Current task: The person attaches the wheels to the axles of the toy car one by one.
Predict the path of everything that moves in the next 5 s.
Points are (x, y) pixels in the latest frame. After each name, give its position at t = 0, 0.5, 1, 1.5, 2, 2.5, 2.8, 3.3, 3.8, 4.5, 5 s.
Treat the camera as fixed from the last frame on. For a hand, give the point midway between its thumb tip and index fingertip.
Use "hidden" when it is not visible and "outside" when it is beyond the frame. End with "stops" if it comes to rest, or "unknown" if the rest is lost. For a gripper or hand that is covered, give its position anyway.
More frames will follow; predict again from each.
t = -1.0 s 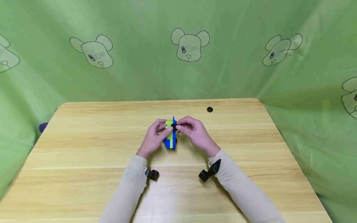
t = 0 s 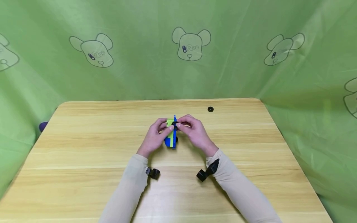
left hand: (180, 123) (181, 126) (179, 124) (178, 128) stops
right hand: (185, 123) (187, 122) (190, 122) (204, 117) (215, 114) (220, 110) (221, 107) (218, 107) (217, 109) (222, 111) (222, 111)

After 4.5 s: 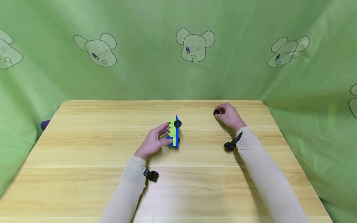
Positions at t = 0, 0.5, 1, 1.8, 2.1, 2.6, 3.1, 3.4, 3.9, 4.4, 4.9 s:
black toy wheel: (216, 112) (217, 112) (217, 115) (216, 118) (214, 120) (209, 123) (204, 127) (201, 129) (196, 133) (188, 136) (181, 139)
right hand: (224, 112) (224, 112) (224, 115) (223, 118) (221, 120) (217, 123) (211, 127) (208, 129) (203, 133) (196, 137) (189, 139)

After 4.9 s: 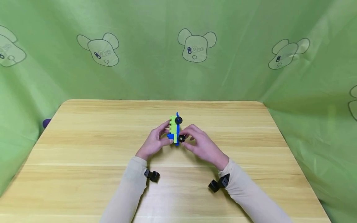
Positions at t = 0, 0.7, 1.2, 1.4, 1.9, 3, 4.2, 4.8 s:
black toy wheel: (182, 138) (179, 138) (178, 138) (178, 138) (177, 139) (177, 139) (178, 139) (175, 139)
right hand: (189, 139) (187, 139) (185, 139) (185, 138) (188, 135) (187, 135) (189, 134) (193, 131)

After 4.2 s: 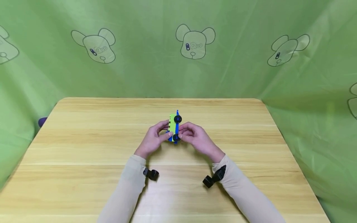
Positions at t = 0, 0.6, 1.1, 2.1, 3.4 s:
black toy wheel: (178, 119) (180, 120) (181, 124) (185, 134) (186, 132)
black toy wheel: (176, 138) (173, 137) (169, 138) (168, 141) (169, 133)
right hand: (187, 133) (191, 129) (197, 122) (194, 124) (198, 123)

